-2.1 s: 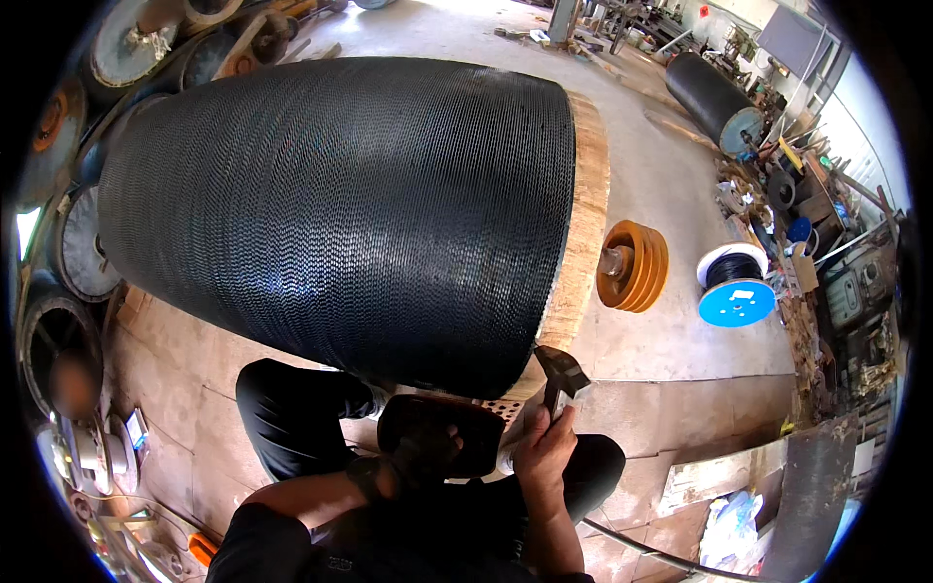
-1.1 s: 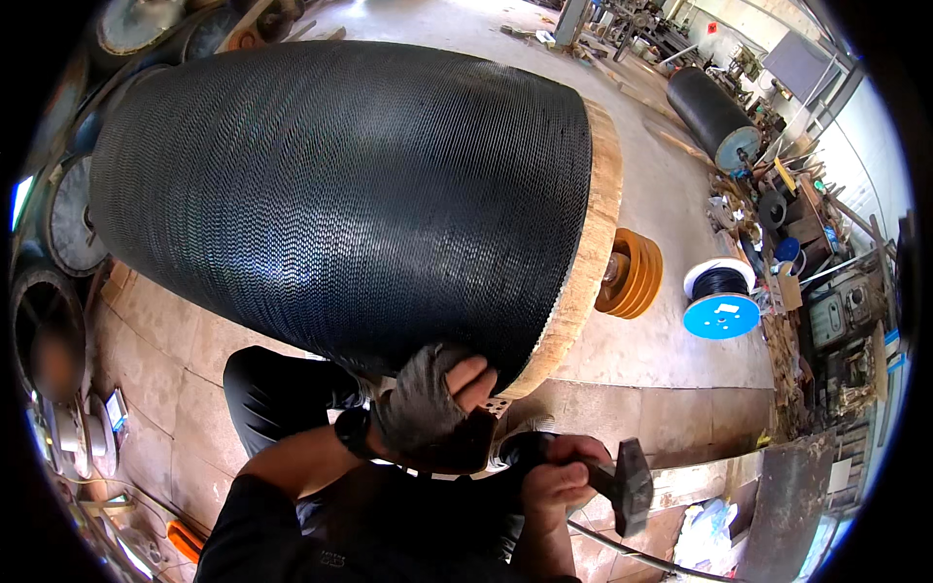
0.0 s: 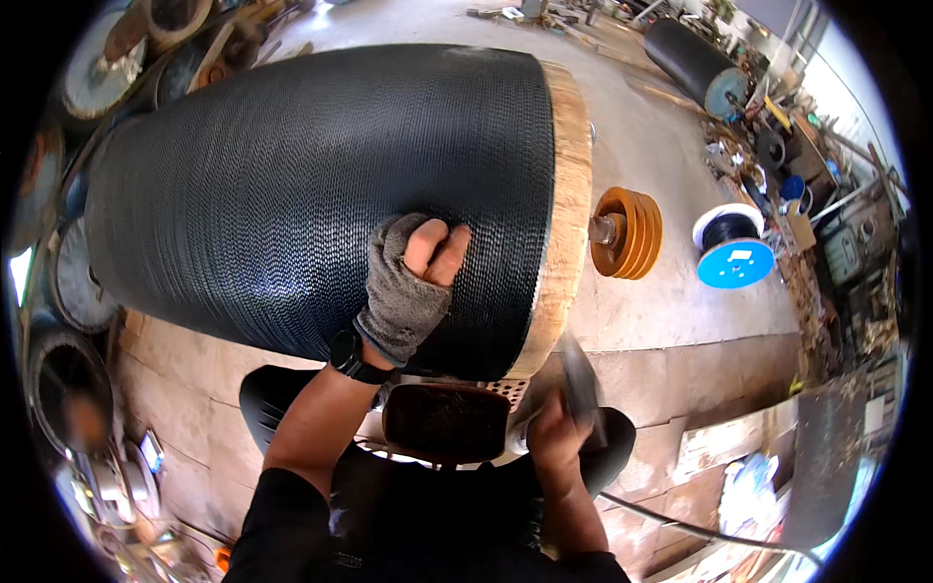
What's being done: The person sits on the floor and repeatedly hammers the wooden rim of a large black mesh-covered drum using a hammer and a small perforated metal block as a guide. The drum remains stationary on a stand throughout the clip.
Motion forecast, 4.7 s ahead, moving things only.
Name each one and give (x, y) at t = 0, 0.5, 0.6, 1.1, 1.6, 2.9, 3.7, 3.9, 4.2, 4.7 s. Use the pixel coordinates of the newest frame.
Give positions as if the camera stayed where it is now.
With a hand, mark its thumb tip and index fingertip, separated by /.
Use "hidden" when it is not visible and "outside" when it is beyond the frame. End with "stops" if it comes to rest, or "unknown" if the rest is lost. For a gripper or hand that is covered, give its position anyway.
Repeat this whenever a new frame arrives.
hammer: (574, 388) (550, 372) (554, 372) (556, 358) (559, 355) (559, 355) (569, 376) (574, 364) (588, 377) (570, 373)
left hand: (442, 253)/(470, 228) (510, 350)/(531, 320) (511, 345)/(536, 312) (526, 333)/(535, 279) (527, 334)/(526, 276) (479, 396)/(486, 374) (478, 278)/(495, 258) (477, 271)/(492, 250) (476, 259)/(495, 236) (487, 298)/(511, 266)

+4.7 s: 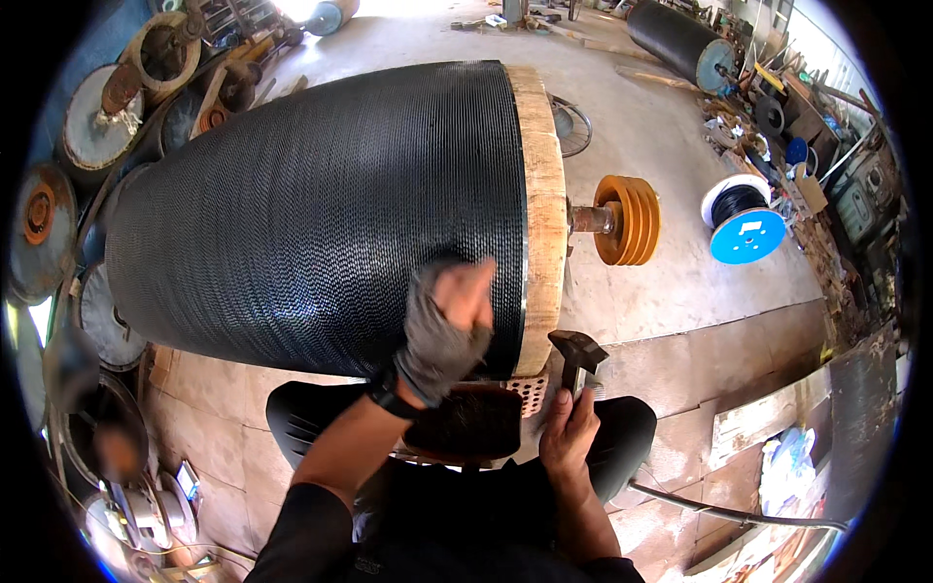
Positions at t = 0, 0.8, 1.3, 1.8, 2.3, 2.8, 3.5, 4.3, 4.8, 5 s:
hammer: (576, 363) (500, 441) (490, 434) (490, 434) (490, 434) (490, 434) (490, 434) (455, 428) (593, 335) (591, 324)
perforated reddish brick: (528, 394) (528, 394) (528, 394) (533, 383) (533, 380) (540, 376) (540, 387) stops
left hand: (478, 297)/(492, 263) (444, 256)/(458, 241) (438, 232)/(447, 215) (437, 237)/(447, 223) (437, 235)/(442, 221) (439, 234)/(446, 220) (451, 235)/(462, 219) (460, 230)/(484, 205) (513, 287)/(530, 241) (514, 284)/(530, 228)
right hand: (562, 391)/(564, 399) (484, 439)/(499, 428) (631, 384)/(633, 378) (501, 384)/(540, 362) (511, 389)/(539, 360) (524, 388)/(535, 352) (556, 366)/(571, 346) (505, 478)/(513, 442) (575, 397)/(584, 382) (576, 381)/(584, 365)

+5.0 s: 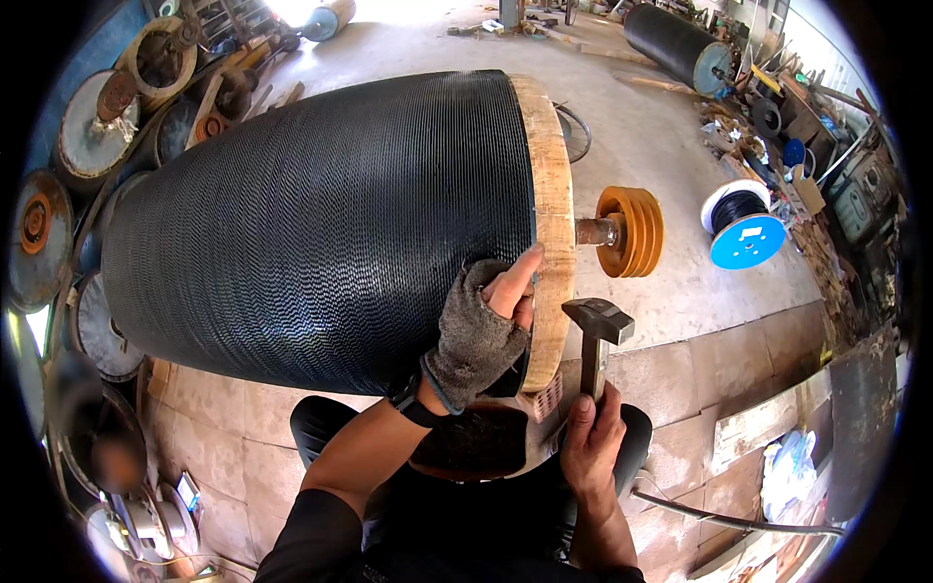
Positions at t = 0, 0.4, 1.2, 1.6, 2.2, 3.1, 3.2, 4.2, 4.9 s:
hammer: (596, 341) (581, 312) (584, 311) (626, 344) (580, 307) (588, 324) (589, 324) (577, 349) (612, 375)
left hand: (518, 304)/(536, 248) (532, 289)/(526, 212) (522, 423)/(528, 398) (499, 449)/(492, 446) (499, 452)/(496, 439) (436, 268)/(454, 236) (436, 268)/(456, 236) (535, 324)/(528, 261) (504, 461)/(510, 440)
right hand: (582, 399)/(589, 382) (579, 375)/(588, 362) (588, 367)/(591, 372) (595, 386)/(587, 397) (587, 373)/(588, 383) (568, 372)/(583, 377) (567, 377)/(581, 381) (570, 393)/(582, 381) (577, 396)/(583, 393)

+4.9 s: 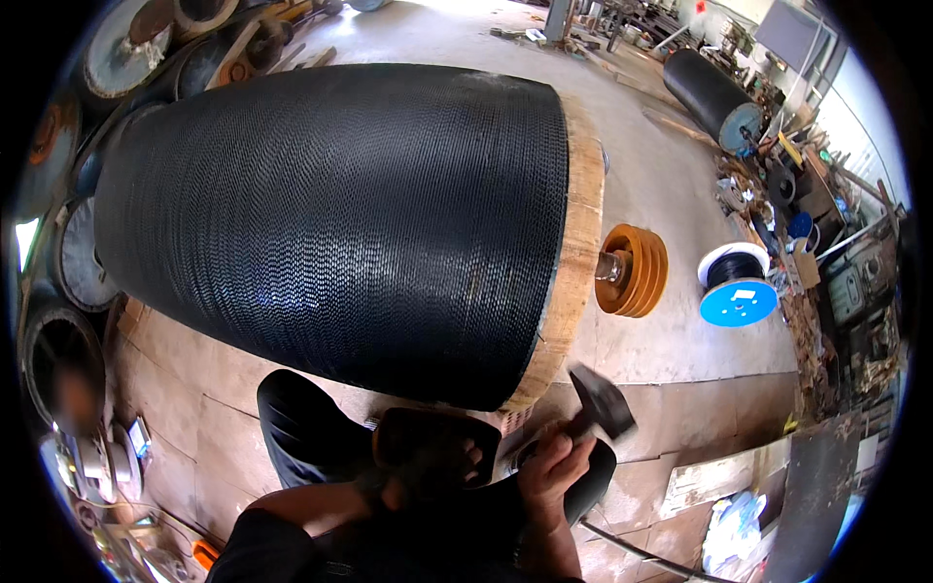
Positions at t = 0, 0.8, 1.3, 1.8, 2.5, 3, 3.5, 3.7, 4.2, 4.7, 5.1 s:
hammer: (593, 411) (569, 370) (613, 437) (574, 371) (553, 392) (556, 394) (562, 382) (593, 432) (589, 413) (593, 414) (565, 383)
left hand: (468, 472)/(478, 453) (472, 482)/(482, 465) (467, 332)/(476, 321) (465, 305)/(483, 286) (485, 337)/(502, 314) (516, 370)/(541, 323) (528, 367)/(534, 306) (504, 431)/(518, 393) (457, 462)/(453, 458) (455, 454)/(451, 447) (457, 454)/(457, 442)
right hand: (556, 425)/(560, 422) (556, 416)/(554, 425) (564, 438)/(562, 439) (561, 414)/(561, 418) (532, 425)/(549, 419) (537, 432)/(551, 421) (548, 427)/(554, 422) (561, 440)/(561, 436) (565, 437)/(553, 438) (565, 435)/(559, 443) (557, 428)/(556, 431)

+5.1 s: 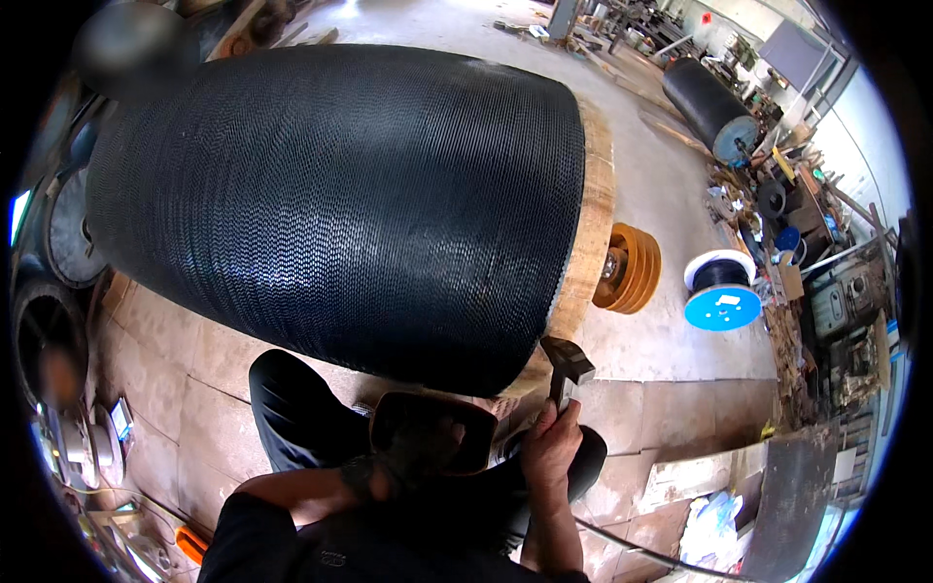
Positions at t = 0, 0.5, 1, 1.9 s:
hammer: (564, 373) (591, 412) (557, 376) (554, 384)
left hand: (453, 442)/(453, 430) (483, 294)/(506, 277) (473, 272)/(494, 251) (524, 363)/(546, 313)
right hand: (556, 417)/(553, 421) (563, 429)/(558, 432) (543, 403)/(549, 409) (543, 419)/(547, 419)

